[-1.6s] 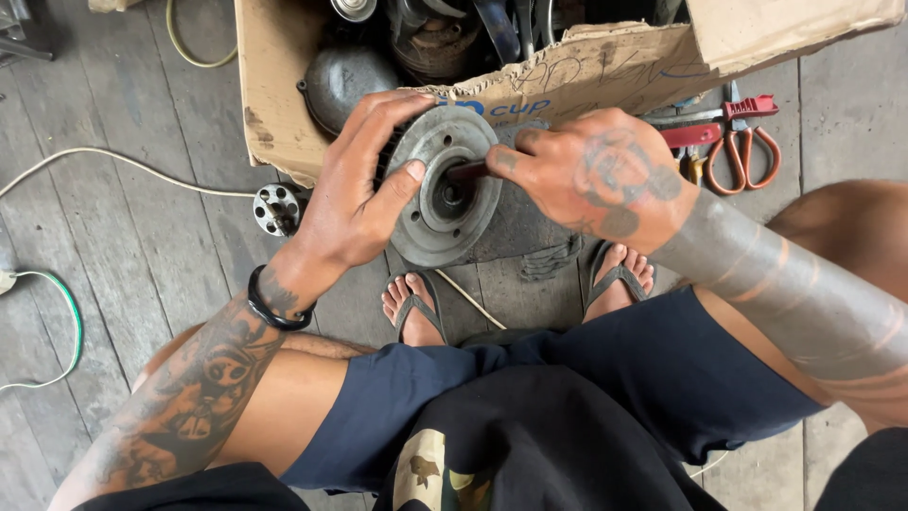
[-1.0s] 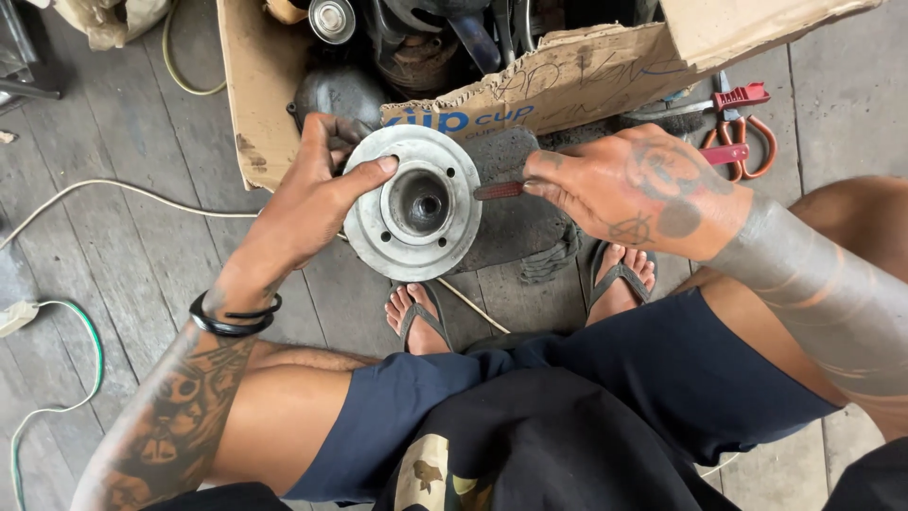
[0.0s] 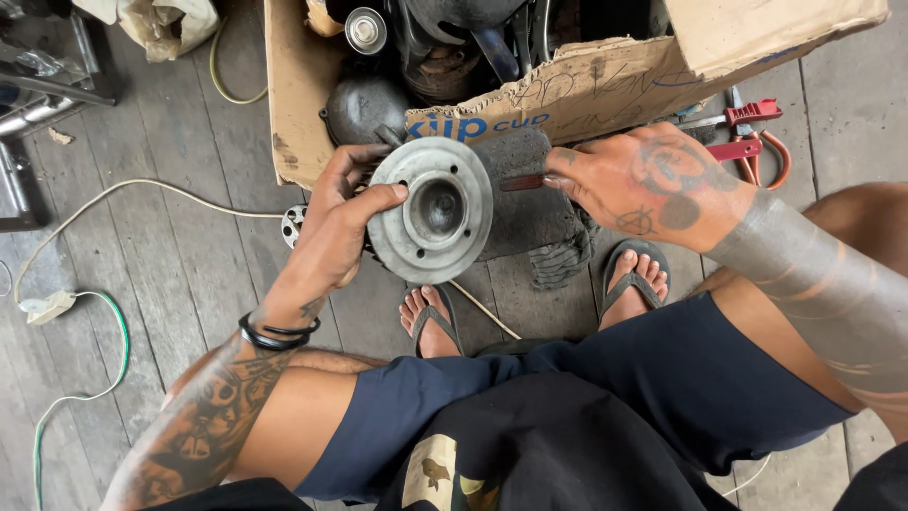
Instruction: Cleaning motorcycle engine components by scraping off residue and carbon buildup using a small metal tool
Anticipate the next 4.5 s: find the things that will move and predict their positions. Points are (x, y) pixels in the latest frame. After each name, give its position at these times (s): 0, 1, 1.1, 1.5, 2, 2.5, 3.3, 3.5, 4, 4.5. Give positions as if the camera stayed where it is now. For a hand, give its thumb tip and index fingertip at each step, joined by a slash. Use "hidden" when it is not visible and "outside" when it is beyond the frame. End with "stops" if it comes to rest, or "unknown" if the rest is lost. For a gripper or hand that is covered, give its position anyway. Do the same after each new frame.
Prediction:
round finned metal cylinder head: (428, 209) (448, 194) stops
red-handled wire brush: (630, 166) (562, 240) (571, 213) (565, 191) (562, 195) (555, 194) (556, 182) (566, 169) (557, 155) (548, 144)
left hand: (392, 189)/(389, 152) (447, 206)/(397, 125) (447, 204)/(408, 115) (444, 210)/(408, 121) (433, 208)/(408, 123) (426, 201)/(404, 122) (424, 192)/(407, 121) (423, 189)/(408, 122) (424, 191)/(410, 126) (410, 188)/(404, 131)
right hand: (566, 177)/(566, 165) (516, 223)/(505, 224) (521, 212)/(520, 208) (519, 193)/(513, 186) (524, 199)/(503, 180) (518, 191)/(505, 186) (526, 190)/(508, 179) (524, 177)/(504, 169) (527, 169)/(489, 164) (519, 159)/(492, 148)

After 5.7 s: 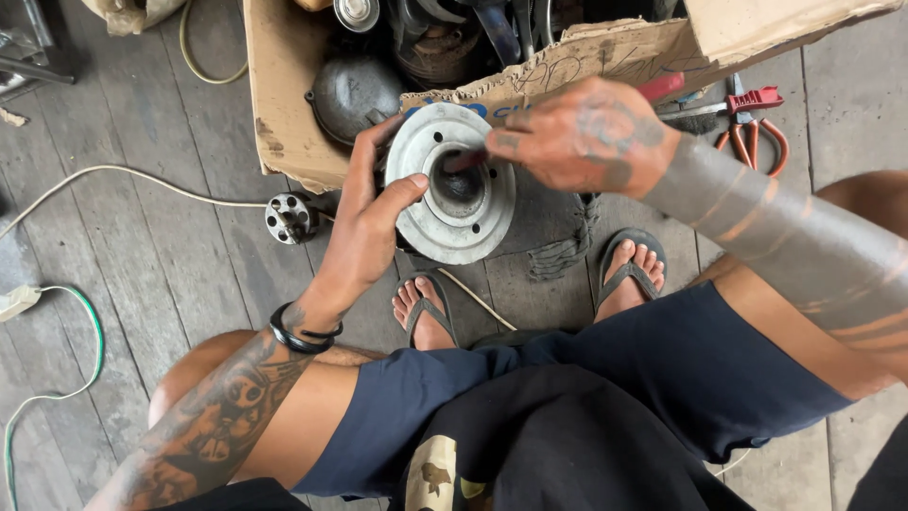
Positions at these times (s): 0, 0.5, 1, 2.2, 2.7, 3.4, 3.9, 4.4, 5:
red-handled wire brush: (565, 124) (565, 170) (564, 185) (583, 171) (589, 176) (567, 185) (567, 199) (581, 198) (584, 202)
right hand: (535, 131)/(498, 137) (515, 177)/(498, 171) (521, 182)/(505, 174) (530, 186)/(522, 179) (527, 171)/(486, 166) (519, 173)/(494, 167) (527, 191)/(502, 191) (526, 190)/(503, 186) (528, 196)/(526, 192)

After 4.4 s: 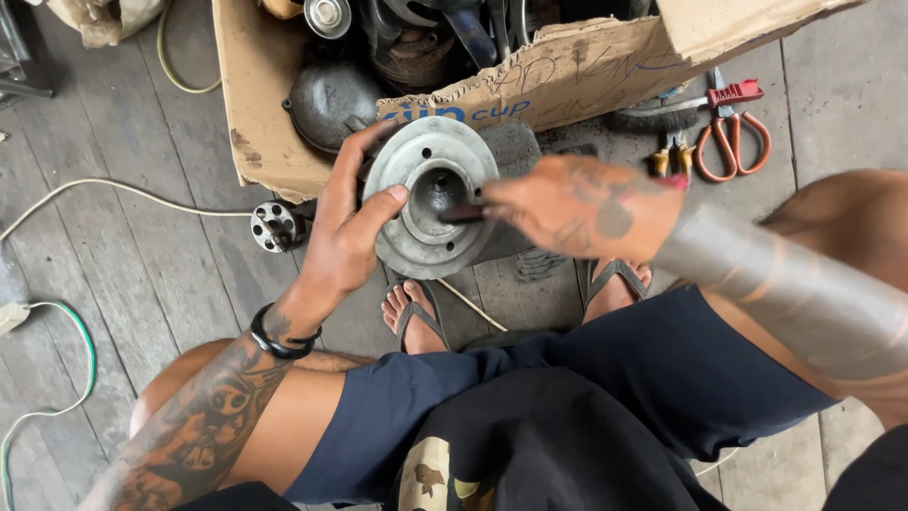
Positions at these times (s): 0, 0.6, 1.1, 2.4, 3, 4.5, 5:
round finned metal cylinder head: (430, 196) (433, 195) (433, 196) (439, 193) (442, 189) (456, 173) (454, 173)
red-handled wire brush: (563, 199) (565, 202) (558, 220) (570, 182) (565, 209) (572, 86) (576, 76)
left hand: (406, 192)/(400, 122) (408, 191)/(403, 122) (407, 192)/(400, 124) (411, 179)/(406, 119) (414, 178)/(410, 115) (441, 168)/(413, 103) (436, 166)/(410, 103)
right hand: (508, 191)/(486, 188) (510, 198)/(508, 194) (554, 186)/(506, 170) (518, 192)/(516, 183) (521, 204)/(506, 181) (499, 138)/(510, 126) (494, 128)/(519, 114)

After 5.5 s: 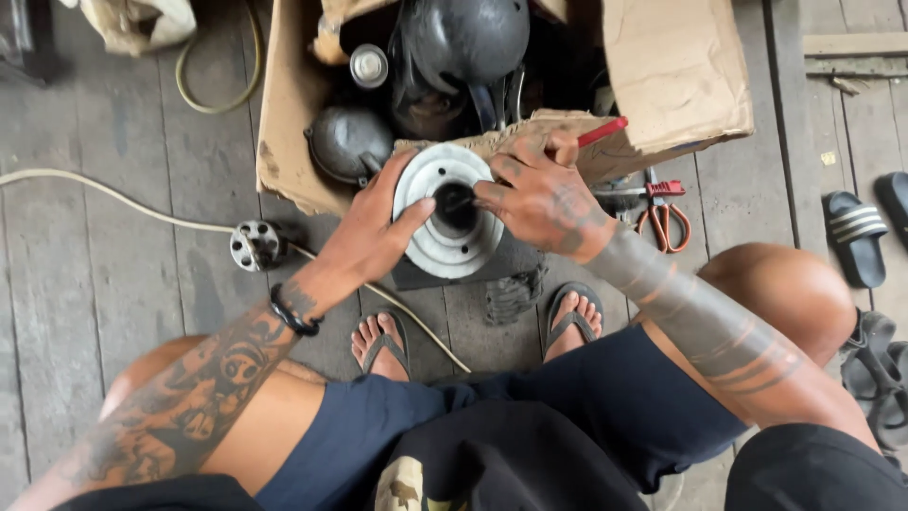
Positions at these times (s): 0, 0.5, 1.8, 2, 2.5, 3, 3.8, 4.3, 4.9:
round finned metal cylinder head: (447, 210) (448, 207) (445, 205) (448, 204) (450, 207) (441, 192) (455, 197) (468, 187) (471, 187)
red-handled wire brush: (542, 160) (542, 148) (549, 163) (568, 147) (601, 134) (651, 132) (578, 171) (569, 140) (575, 129)
left hand: (428, 191)/(413, 141) (425, 191)/(419, 142) (421, 191)/(416, 148) (423, 190)/(417, 148) (430, 201)/(418, 154) (427, 211)/(392, 163) (426, 216)/(410, 135) (454, 225)/(421, 131) (459, 233)/(428, 129)
right hand: (487, 173)/(484, 176) (465, 185)/(476, 170) (490, 185)/(492, 176) (500, 179)/(507, 178) (529, 147)/(537, 157) (583, 137)/(592, 137) (520, 187)/(531, 175) (492, 173)/(507, 162) (498, 169)/(516, 168)

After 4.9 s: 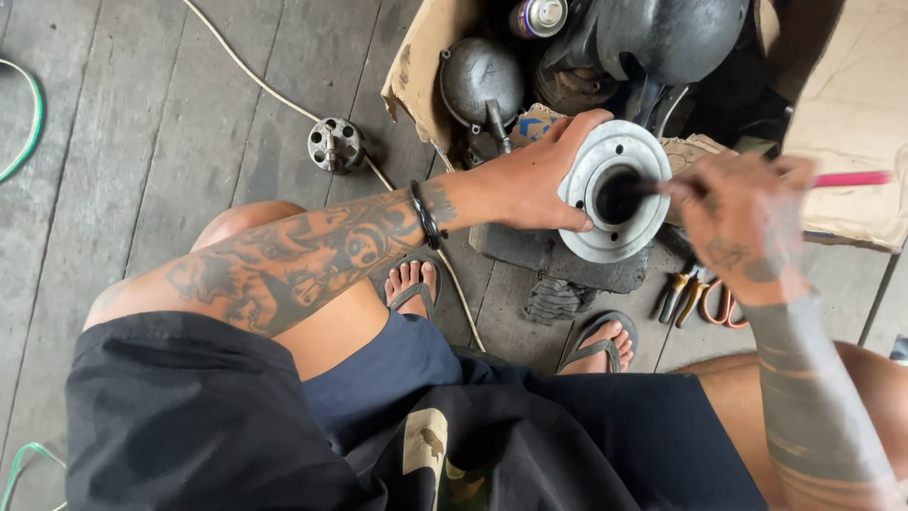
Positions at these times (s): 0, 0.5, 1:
red-handled wire brush: (759, 183) (747, 195) (762, 201)
right hand: (652, 185)/(669, 192) (647, 200)/(669, 208) (660, 207)/(681, 212)

